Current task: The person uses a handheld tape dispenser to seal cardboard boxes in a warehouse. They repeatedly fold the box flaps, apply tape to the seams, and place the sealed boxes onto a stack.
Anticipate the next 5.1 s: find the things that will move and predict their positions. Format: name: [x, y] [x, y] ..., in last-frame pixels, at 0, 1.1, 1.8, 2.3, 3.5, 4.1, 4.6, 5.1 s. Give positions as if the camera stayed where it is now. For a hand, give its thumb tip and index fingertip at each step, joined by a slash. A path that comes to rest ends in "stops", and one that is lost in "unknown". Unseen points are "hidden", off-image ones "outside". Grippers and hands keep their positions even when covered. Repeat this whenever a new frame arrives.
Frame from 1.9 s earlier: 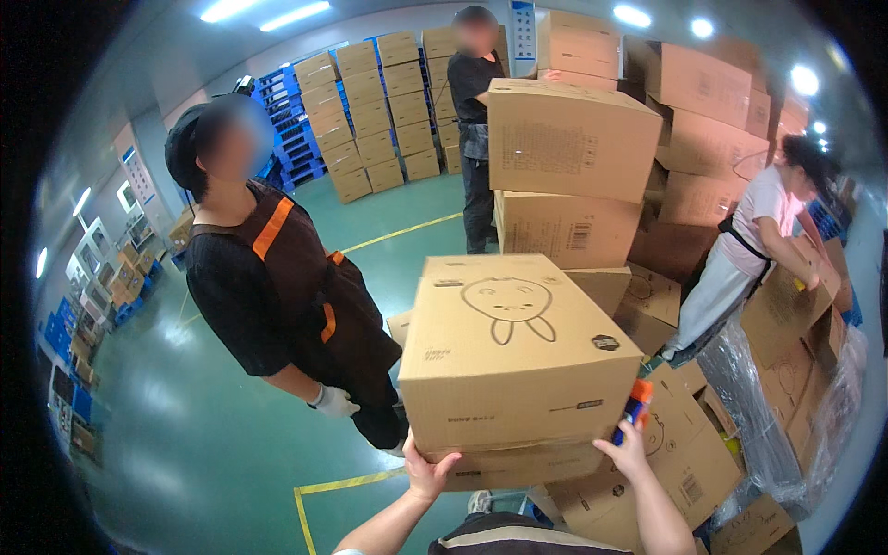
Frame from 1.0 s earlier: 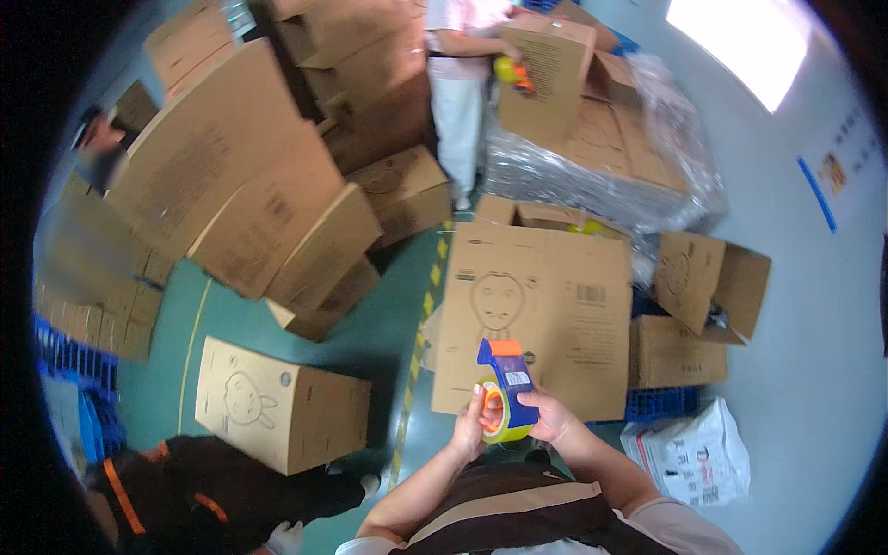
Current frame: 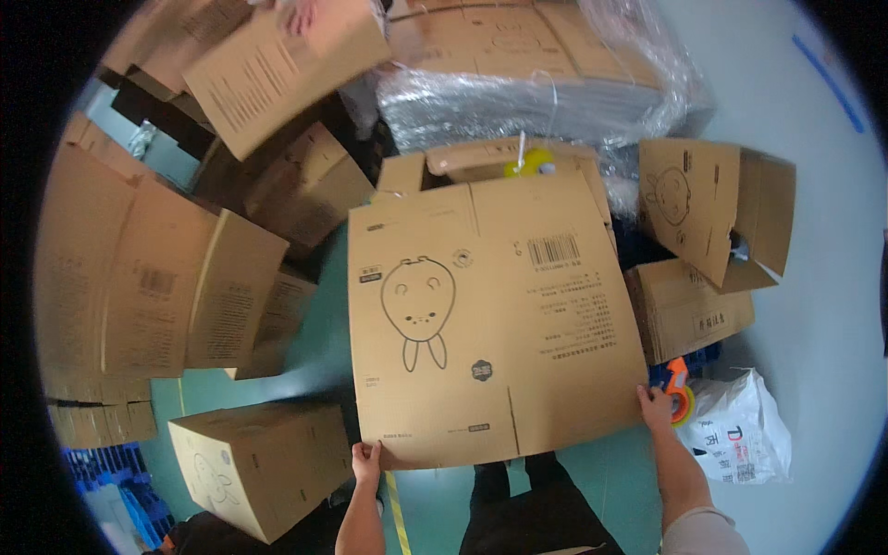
blue and orange tape dispenser: [676, 393] [729, 306] hidden [822, 331] [858, 270] hidden hidden [853, 259]
foldable cardboard box with rabbit print: [493, 319] [453, 307] [413, 330] [476, 377] [443, 334] [589, 94] [663, 99] [510, 346]
thin white plastic strap: hidden [261, 335] [115, 424] [239, 394] [356, 455] [332, 342] [332, 342] hidden
left hand: [371, 448]/[360, 446] [134, 310]/[167, 322] unknown
right hand: [637, 387]/[646, 392] [697, 431]/[687, 379] [855, 450]/[867, 383] [774, 449]/[787, 404] [820, 419]/[830, 361] unknown

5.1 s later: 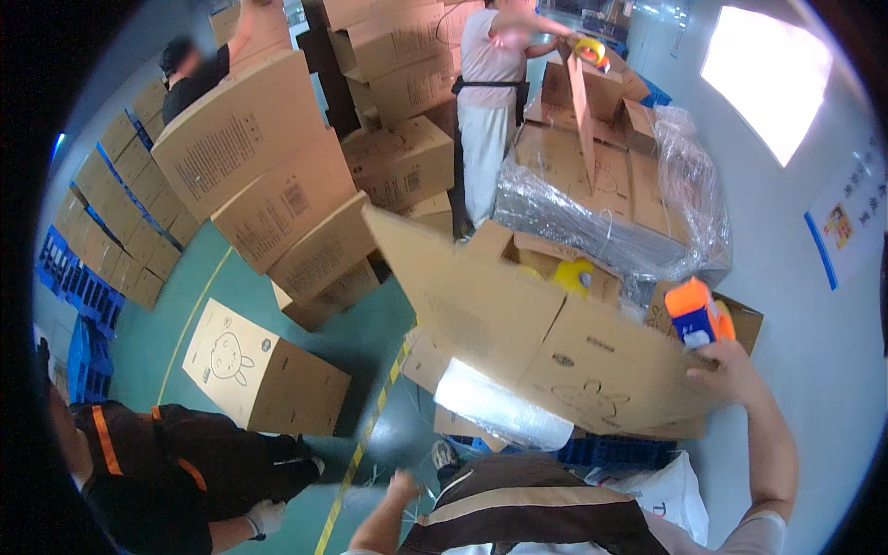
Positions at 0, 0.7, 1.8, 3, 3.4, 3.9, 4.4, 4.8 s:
blue and orange tape dispenser: [698, 315] [697, 354] [596, 312] [611, 251] [683, 360] [652, 313] [568, 346] [560, 343]
foldable cardboard box with rabbit print: [541, 340] [563, 365] [533, 329] [539, 349] [546, 363] [544, 362] [540, 353] [534, 349]
left hand: [424, 488]/[410, 473] [434, 249]/[374, 230] [512, 334]/[514, 287] [471, 311]/[417, 270] [482, 323]/[449, 296] [489, 338]/[461, 292] [507, 326]/[511, 336] [510, 326]/[516, 336]
right hand: [692, 379]/[697, 362] [684, 403]/[683, 396] [567, 367]/[568, 333] [588, 285]/[597, 271] [642, 358]/[652, 351] [647, 347]/[680, 288] [579, 360]/[560, 328] [571, 355]/[547, 328]

